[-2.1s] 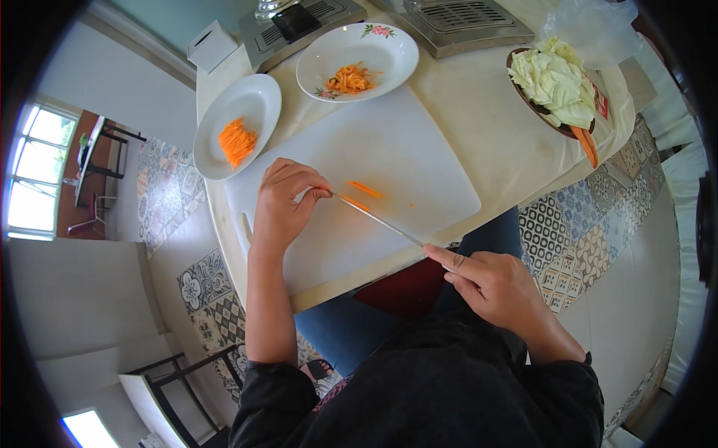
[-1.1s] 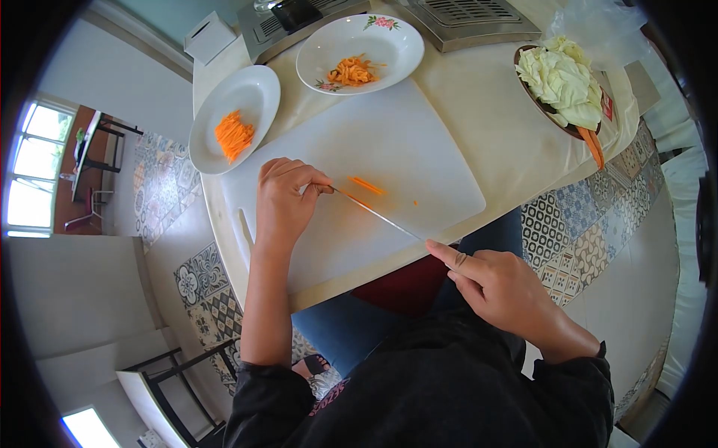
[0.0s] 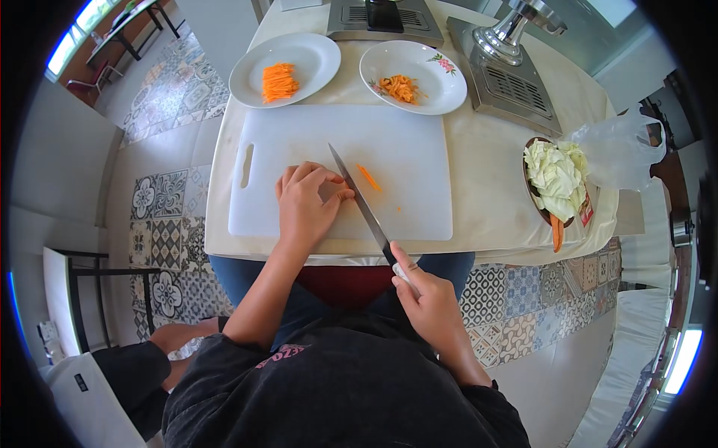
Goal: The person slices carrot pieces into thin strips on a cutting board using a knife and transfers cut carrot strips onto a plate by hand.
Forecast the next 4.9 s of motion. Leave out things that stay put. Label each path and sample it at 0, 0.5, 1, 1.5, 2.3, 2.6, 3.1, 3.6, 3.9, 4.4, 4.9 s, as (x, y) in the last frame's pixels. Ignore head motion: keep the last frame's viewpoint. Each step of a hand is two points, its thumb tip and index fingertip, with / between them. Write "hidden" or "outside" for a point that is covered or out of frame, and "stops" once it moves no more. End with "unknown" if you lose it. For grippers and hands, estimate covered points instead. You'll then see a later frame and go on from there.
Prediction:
kitchen knife with white handle: (377, 230) (390, 218) (389, 224) (389, 225) (383, 228) (380, 224) (383, 221) (380, 223) (389, 221) stops
left hand: (348, 193)/(336, 183) (337, 195)/(336, 184) (340, 201)/(343, 189) (339, 202)/(335, 185) (324, 183)/(333, 153) (321, 183)/(338, 157) (321, 183)/(339, 152) (317, 183)/(336, 154) (319, 184)/(339, 155) stops
right hand: (395, 282)/(395, 241) (408, 273)/(404, 237) (414, 282)/(413, 247) (414, 281)/(412, 245) (408, 280)/(401, 243) (407, 279)/(399, 241) (410, 278)/(404, 239) stops

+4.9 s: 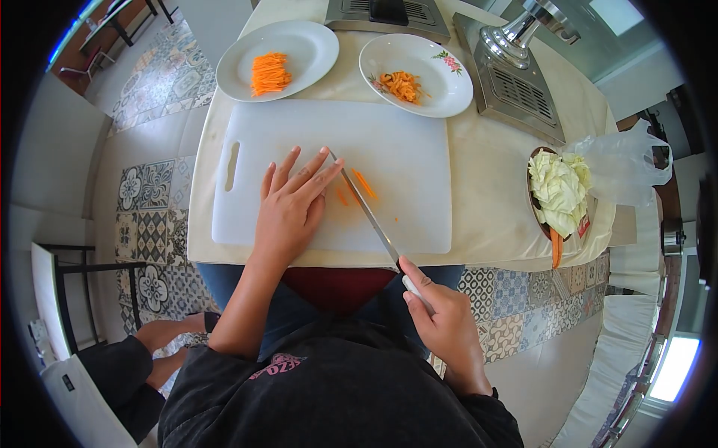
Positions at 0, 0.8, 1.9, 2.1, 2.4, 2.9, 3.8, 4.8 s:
kitchen knife with white handle: (383, 236) (374, 227) (387, 233) (414, 252) (418, 277) (412, 287) (423, 276) (447, 255)
small bunch of thin carrot strips: (341, 197) (341, 197) (341, 197) (341, 197) (344, 197) (343, 194) (339, 197) (319, 172)
left hand: (316, 191)/(338, 162) (314, 182)/(330, 151) (325, 194)/(315, 151) (320, 202)/(311, 179) (331, 201)/(340, 185) (332, 197)/(337, 184) (332, 205)/(330, 193) (320, 176)/(323, 159)
right hand: (409, 296)/(405, 255) (394, 286)/(389, 243) (407, 300)/(408, 256) (442, 312)/(439, 271) (453, 330)/(443, 293) (449, 340)/(439, 298) (461, 325)/(449, 286) (469, 314)/(469, 272)

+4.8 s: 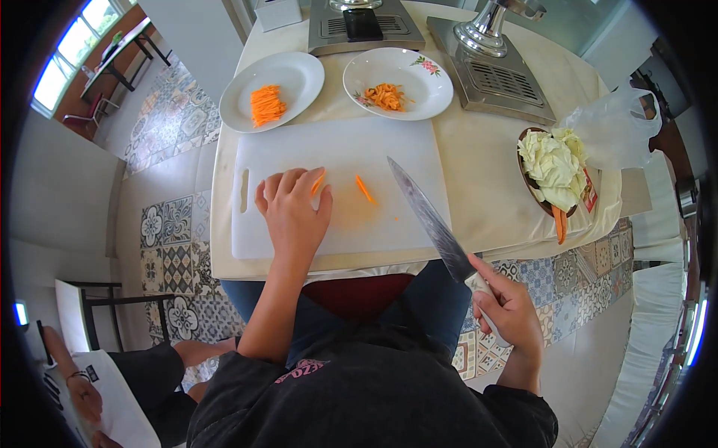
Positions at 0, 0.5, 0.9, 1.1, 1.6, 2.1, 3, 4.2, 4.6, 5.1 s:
kitchen knife with white handle: (445, 244) (440, 248) (414, 256) (409, 255) (408, 247) (398, 240) (402, 246) (387, 243) stops
left hand: (320, 188)/(320, 173) (352, 192)/(355, 186) (336, 212)/(338, 207) (329, 219)/(330, 209) (336, 221)/(339, 210) (341, 215)/(338, 212) (343, 214)/(340, 212) (336, 210)/(317, 167) (336, 207)/(302, 162) (329, 224)/(345, 204)
right hand: (475, 298)/(470, 257) (469, 299)/(464, 261) (455, 307)/(445, 267) (448, 306)/(438, 266) (446, 296)/(435, 258) (439, 288)/(423, 253) (439, 288)/(417, 255) (422, 294)/(409, 257) (420, 294)/(403, 263) (422, 292)/(405, 265)

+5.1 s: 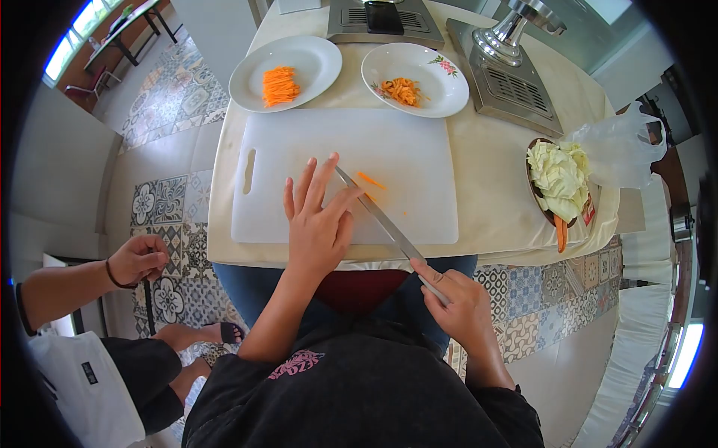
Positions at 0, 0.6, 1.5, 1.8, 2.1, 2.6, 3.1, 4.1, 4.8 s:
kitchen knife with white handle: (396, 236) (420, 246) (395, 255) (417, 251) (435, 248) (425, 256) (417, 250) (416, 246) (407, 241)
long carrot strip: (371, 180) (371, 180) (371, 180) (371, 180) (374, 183) (361, 204) (355, 201) stops
thin carrot strip: (365, 196) (365, 196) (326, 179) (319, 177) hidden hidden hidden hidden hidden
left hand: (338, 212)/(356, 193) (325, 210)/(326, 189) (324, 186)/(322, 179) (321, 177)/(318, 171) (354, 190)/(360, 179) (343, 202)/(350, 189) (337, 210)/(349, 187) stops
right hand: (427, 289)/(414, 260) (454, 304)/(447, 269) (432, 301)/(421, 265) (449, 301)/(441, 262) (462, 297)/(457, 258) (460, 306)/(452, 270) (456, 297)/(439, 265) (455, 290)/(437, 258) (449, 294)/(433, 259)

